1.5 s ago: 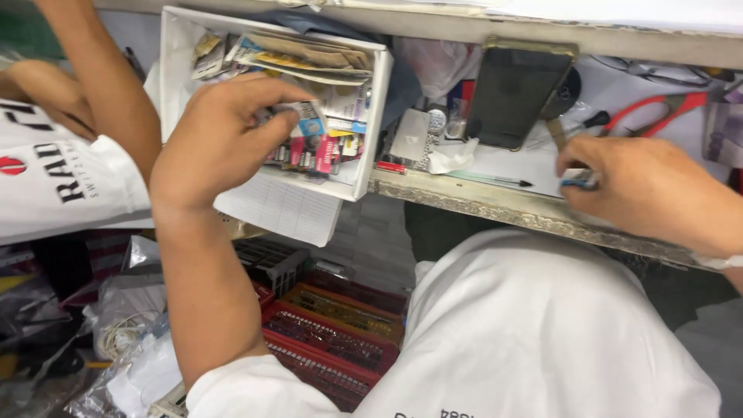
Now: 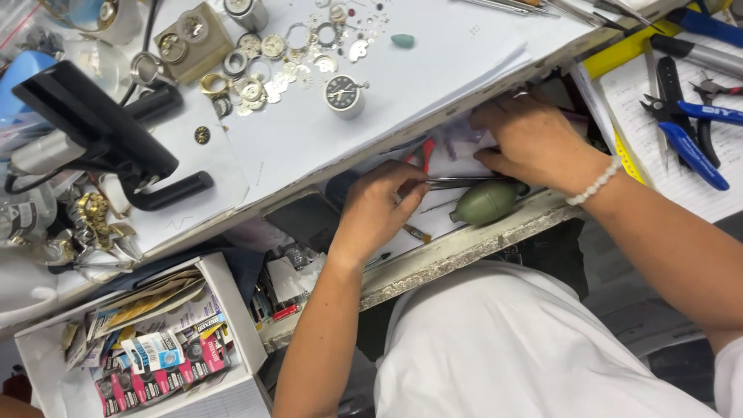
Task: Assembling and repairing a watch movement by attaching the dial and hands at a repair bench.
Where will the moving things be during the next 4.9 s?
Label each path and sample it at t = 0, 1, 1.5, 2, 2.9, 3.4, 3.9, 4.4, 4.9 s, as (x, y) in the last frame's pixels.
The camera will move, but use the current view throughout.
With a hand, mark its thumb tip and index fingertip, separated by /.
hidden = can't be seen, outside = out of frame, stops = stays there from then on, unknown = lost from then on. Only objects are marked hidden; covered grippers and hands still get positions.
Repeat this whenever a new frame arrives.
left hand: (425, 186)/(428, 177) (428, 195)/(430, 185) (426, 194)/(426, 182) (426, 193)/(426, 181) (424, 194)/(426, 181) (420, 187)/(418, 188) (415, 192)/(417, 191) (424, 184)/(422, 177) (446, 201)/(429, 205)
right hand: (481, 160)/(483, 128) (441, 200)/(450, 186) (443, 207)/(443, 189) (442, 208)/(441, 190) (443, 207)/(441, 187) (441, 206)/(440, 187) (449, 142)/(454, 128) outside outside/(416, 2)

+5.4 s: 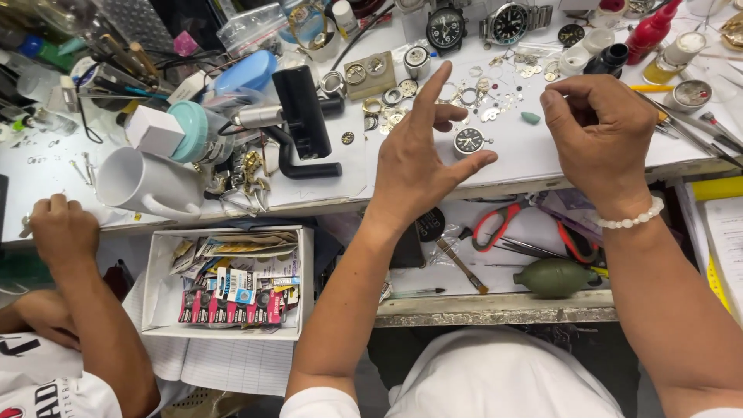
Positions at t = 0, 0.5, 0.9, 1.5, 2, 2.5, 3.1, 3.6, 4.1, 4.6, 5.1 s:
left hand: (493, 160)/(444, 71) (481, 158)/(434, 79) (482, 154)/(435, 77) (456, 149)/(422, 75) (450, 147)/(419, 74) (449, 147)/(421, 70) (447, 148)/(431, 66) (465, 156)/(420, 75) (481, 157)/(429, 82) (482, 160)/(429, 89) (481, 157)/(429, 88)
right hand: (552, 90)/(552, 95) (493, 140)/(498, 131) (491, 140)/(496, 136) (492, 138)/(496, 128) (491, 135)/(488, 137) (489, 136)/(488, 143) (489, 136)/(496, 147) (497, 133)/(492, 126) (490, 151)/(492, 144) stops

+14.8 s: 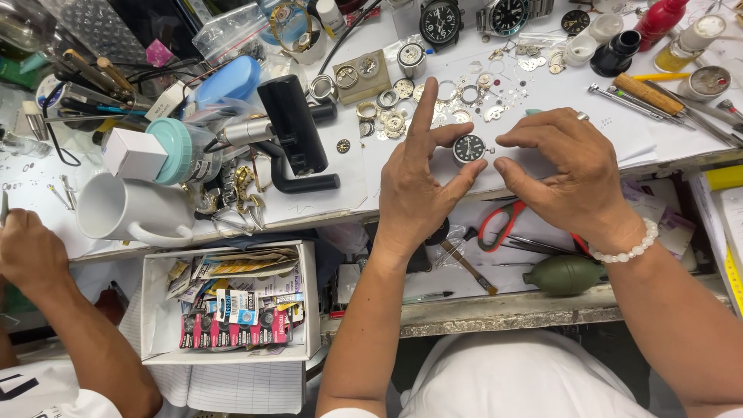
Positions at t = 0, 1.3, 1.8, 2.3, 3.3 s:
left hand: (484, 162)/(428, 89) (490, 164)/(458, 177) (489, 164)/(459, 182) (489, 185)/(455, 196) (481, 168)/(439, 96)
right hand: (498, 154)/(503, 140) (502, 147)/(504, 147) (499, 151)/(512, 160) (507, 152)/(517, 145) (494, 150)/(498, 137)

